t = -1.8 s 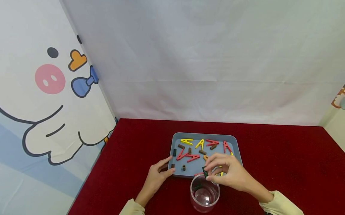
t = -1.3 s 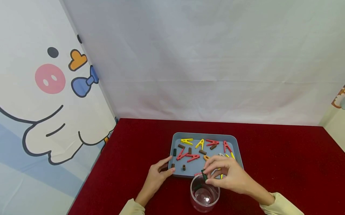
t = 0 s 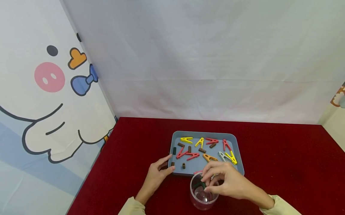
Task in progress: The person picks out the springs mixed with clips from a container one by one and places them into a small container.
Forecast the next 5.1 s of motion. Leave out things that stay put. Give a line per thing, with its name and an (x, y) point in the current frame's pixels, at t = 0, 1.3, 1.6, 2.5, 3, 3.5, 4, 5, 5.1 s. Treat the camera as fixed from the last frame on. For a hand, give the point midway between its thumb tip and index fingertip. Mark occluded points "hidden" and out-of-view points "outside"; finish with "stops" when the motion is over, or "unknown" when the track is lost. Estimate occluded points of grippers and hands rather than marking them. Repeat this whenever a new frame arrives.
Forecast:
dark green spring: (204, 185) (196, 193) stops
right hand: (200, 182) (196, 175) (196, 166) (191, 157) (187, 158) (186, 158) (184, 158) (180, 162) (180, 163)

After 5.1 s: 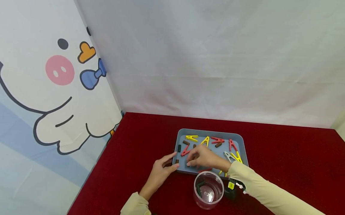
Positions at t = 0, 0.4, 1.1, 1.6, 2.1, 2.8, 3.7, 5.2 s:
brown spring: (188, 164) (188, 164) (188, 165) (190, 165) (192, 164) (195, 163) (199, 165) (206, 169)
right hand: (184, 161) (184, 161) (184, 163) (186, 163) (189, 162) (191, 161) (195, 162) (203, 167)

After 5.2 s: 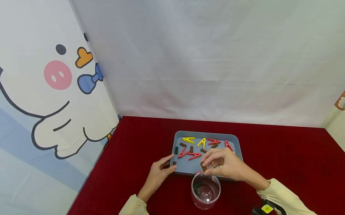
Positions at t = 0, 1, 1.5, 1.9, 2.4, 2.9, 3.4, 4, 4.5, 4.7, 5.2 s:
brown spring: (204, 168) (205, 178) (205, 182) (204, 186) (204, 187) (203, 189) (199, 184) stops
right hand: (200, 166) (200, 176) (200, 181) (199, 184) (198, 186) (198, 187) (198, 178) (201, 160) (203, 151) (203, 149) (205, 145)

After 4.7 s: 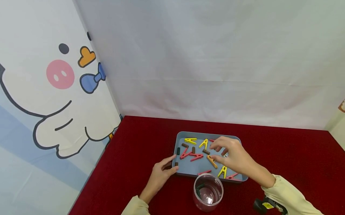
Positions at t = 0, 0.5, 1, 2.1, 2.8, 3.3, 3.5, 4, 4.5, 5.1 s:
right hand: (205, 151) (207, 148) (208, 146) (210, 146) (210, 147) (211, 146) (211, 146) (214, 146) stops

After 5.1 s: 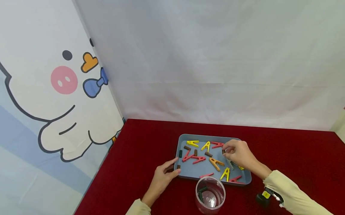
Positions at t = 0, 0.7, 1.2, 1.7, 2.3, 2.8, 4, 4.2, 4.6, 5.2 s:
brown spring: (224, 152) (223, 154) (222, 157) (221, 161) (219, 165) (218, 170) (214, 186) (213, 189) (212, 192) (212, 197)
right hand: (218, 150) (217, 153) (216, 156) (215, 161) (213, 164) (212, 169) (208, 184) (207, 186) (206, 190) (206, 195)

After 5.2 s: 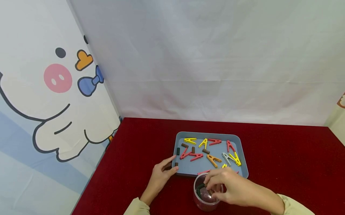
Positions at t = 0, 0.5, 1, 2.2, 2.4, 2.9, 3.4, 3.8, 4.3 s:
brown spring: (210, 192) (216, 197) stops
right hand: (204, 190) (204, 186) (205, 171) (205, 155) (205, 153) (204, 150) (204, 147) (202, 147) (201, 149)

